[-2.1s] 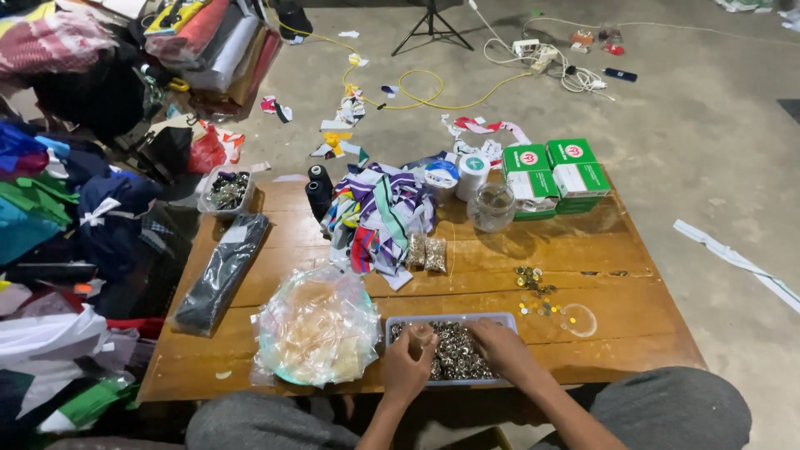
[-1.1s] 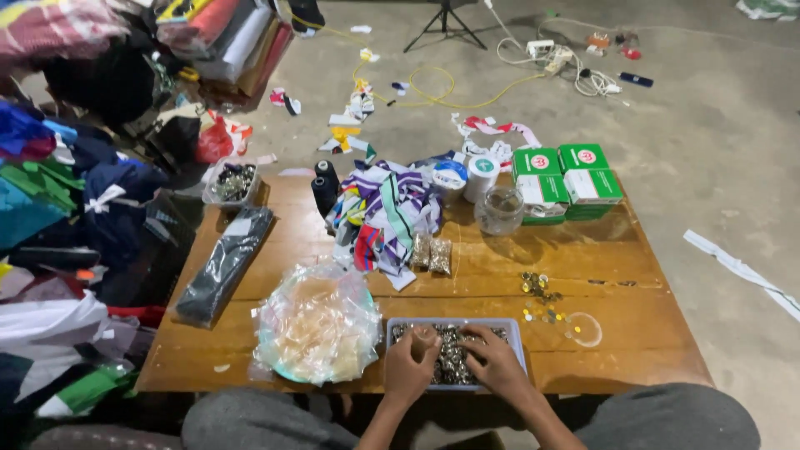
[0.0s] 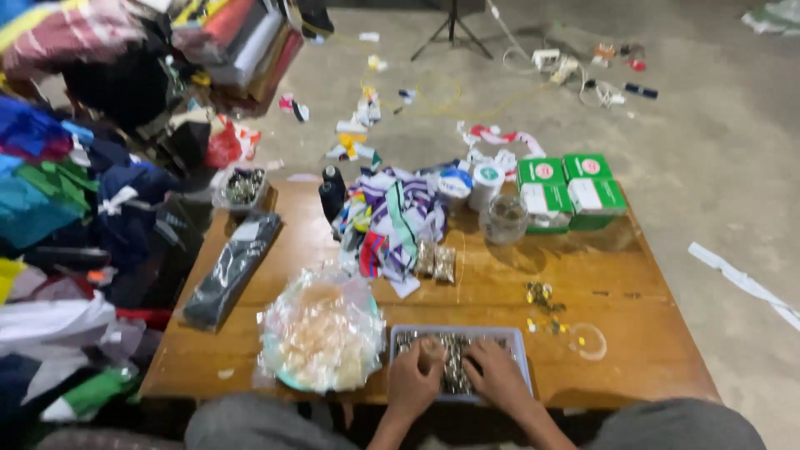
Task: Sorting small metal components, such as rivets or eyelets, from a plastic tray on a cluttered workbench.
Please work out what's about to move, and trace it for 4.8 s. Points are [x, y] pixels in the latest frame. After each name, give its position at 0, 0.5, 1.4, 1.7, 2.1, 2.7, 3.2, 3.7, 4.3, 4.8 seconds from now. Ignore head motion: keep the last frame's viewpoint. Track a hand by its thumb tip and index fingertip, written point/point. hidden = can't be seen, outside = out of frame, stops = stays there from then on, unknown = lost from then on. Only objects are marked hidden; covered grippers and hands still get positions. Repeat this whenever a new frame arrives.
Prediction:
left hand: [438, 353]/[433, 354] [447, 346]/[442, 340] [453, 366]/[447, 343] [457, 358]/[442, 350] [453, 352]/[441, 343] [448, 354]/[436, 346] [457, 346]/[444, 335] [448, 344]/[444, 337] [445, 335]/[439, 333] [447, 344]/[441, 337]
right hand: [464, 362]/[465, 354] [467, 350]/[463, 334] [452, 346]/[444, 341] [472, 341]/[466, 329] [463, 357]/[458, 348] [469, 352]/[461, 341] [471, 347]/[466, 338] [471, 345]/[466, 330] [467, 352]/[462, 338] [466, 350]/[465, 343]

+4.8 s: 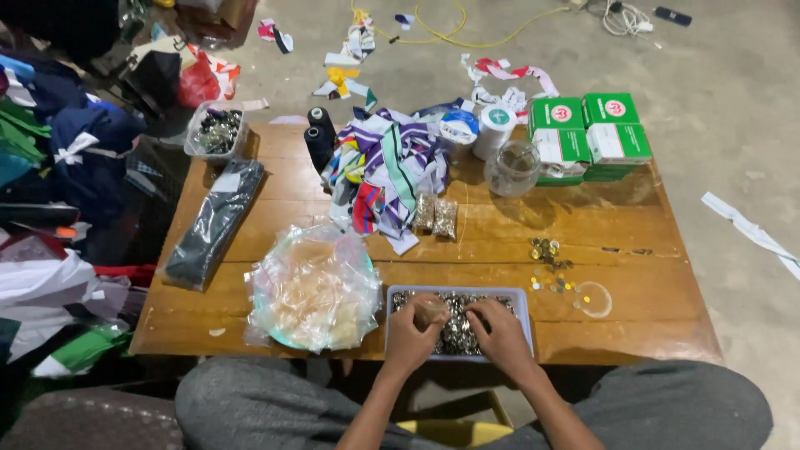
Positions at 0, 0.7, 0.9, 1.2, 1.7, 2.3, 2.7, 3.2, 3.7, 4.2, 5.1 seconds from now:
small clear plastic bag: [431, 311] [432, 312] [434, 311] [437, 315] [440, 313] [446, 308] [431, 314] [431, 312] [419, 312] [402, 300] [409, 303]
left hand: [448, 313]/[441, 305] [450, 310]/[444, 308] [451, 310]/[445, 308] [456, 315]/[449, 311] [460, 317]/[450, 307] [456, 333]/[451, 313] [446, 310]/[442, 306] [448, 311]/[444, 308] [432, 306]/[432, 304] [411, 290]/[414, 293] [423, 296]/[420, 295]

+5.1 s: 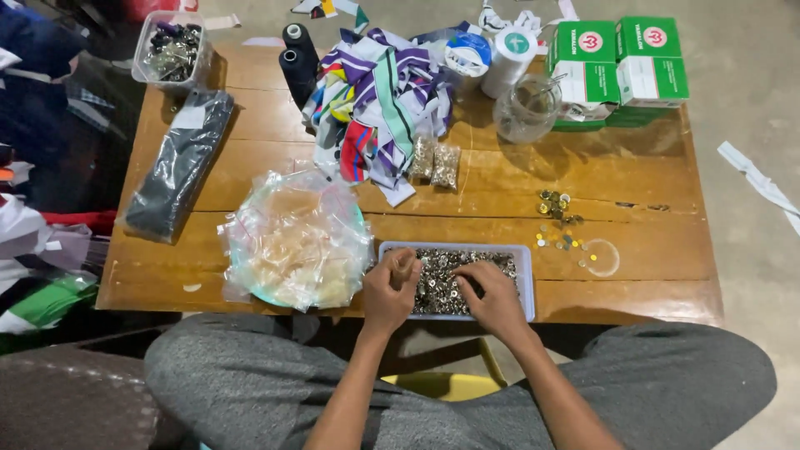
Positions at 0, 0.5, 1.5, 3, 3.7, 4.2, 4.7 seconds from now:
small clear plastic bag: [402, 266] [401, 263] [432, 274] [429, 273] [428, 265] [428, 273] [430, 274]
left hand: [419, 260]/[415, 258] [418, 257]/[415, 254] [447, 275]/[445, 265] [442, 273]/[439, 260] [440, 271]/[439, 261] stops
right hand: [458, 280]/[452, 274] [460, 289]/[453, 281] [459, 280]/[457, 275] [459, 278]/[455, 261] [447, 268]/[450, 270] [451, 264]/[455, 255] [472, 254]/[470, 247]

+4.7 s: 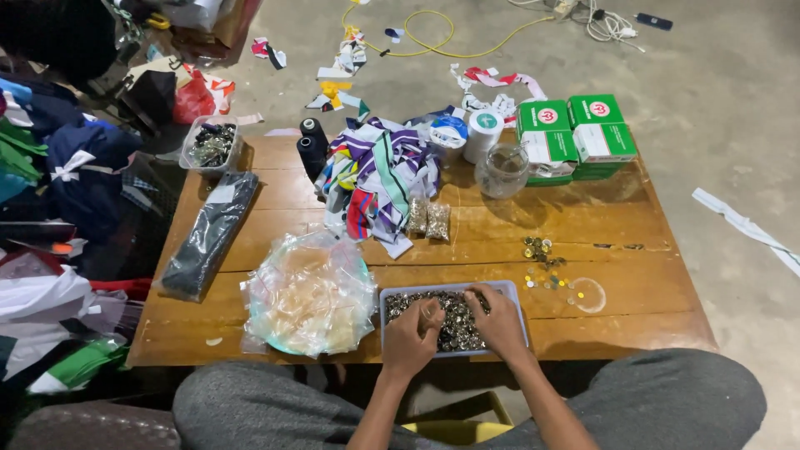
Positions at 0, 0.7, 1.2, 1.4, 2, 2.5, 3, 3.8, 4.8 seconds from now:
right hand: [466, 295]/[465, 290] [469, 306]/[455, 294] [468, 312]/[453, 302] [467, 317]/[454, 319] [480, 303]/[469, 294] [470, 317]/[453, 300] [474, 313]/[457, 299] [461, 316]/[451, 306] [445, 318]/[436, 308]

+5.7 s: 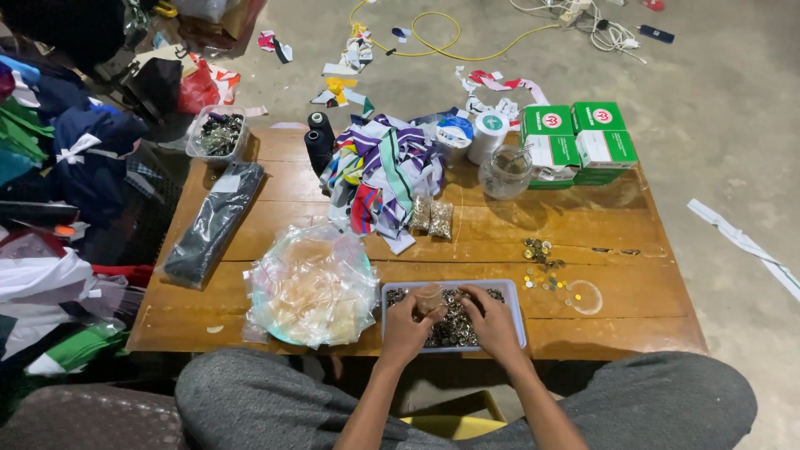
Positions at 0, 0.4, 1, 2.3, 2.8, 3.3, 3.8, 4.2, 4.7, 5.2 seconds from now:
small clear plastic bag: [429, 300] [428, 300] [427, 298] [428, 302] [429, 307] [439, 316] [447, 323] stops
left hand: [449, 308]/[435, 294] [452, 307]/[437, 295] [445, 306]/[435, 291] [448, 308]/[436, 295] [446, 312]/[441, 303] [453, 315]/[454, 305] stops
right hand: [462, 300]/[456, 288] [461, 300]/[457, 294] [461, 299]/[459, 293] [464, 303]/[470, 294] [459, 307]/[461, 296] [458, 307]/[459, 306] [455, 309]/[455, 312] [451, 315]/[454, 305] stops

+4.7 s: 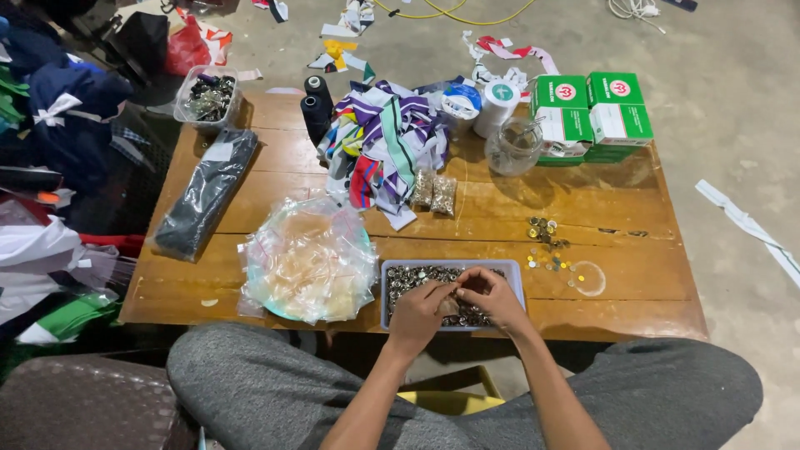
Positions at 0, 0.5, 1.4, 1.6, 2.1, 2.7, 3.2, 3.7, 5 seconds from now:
small clear plastic bag: [449, 302] [453, 304] [440, 305] [442, 301] [449, 291] [429, 285] [431, 284] [426, 283] [434, 289]
left hand: [453, 296]/[454, 286] [442, 300]/[454, 289] [454, 305]/[448, 293] [459, 306]/[451, 289] [443, 312]/[448, 291] [438, 308]/[431, 292] [448, 292]/[437, 284] [443, 285]/[436, 276] [452, 291]/[442, 290]
right hand: [455, 295]/[459, 280] [457, 297]/[456, 285] [448, 307]/[444, 297] [449, 307]/[446, 303] [473, 290]/[463, 275] [472, 312]/[463, 296] [480, 295]/[473, 282] [481, 284]/[473, 271] [475, 294]/[469, 287]

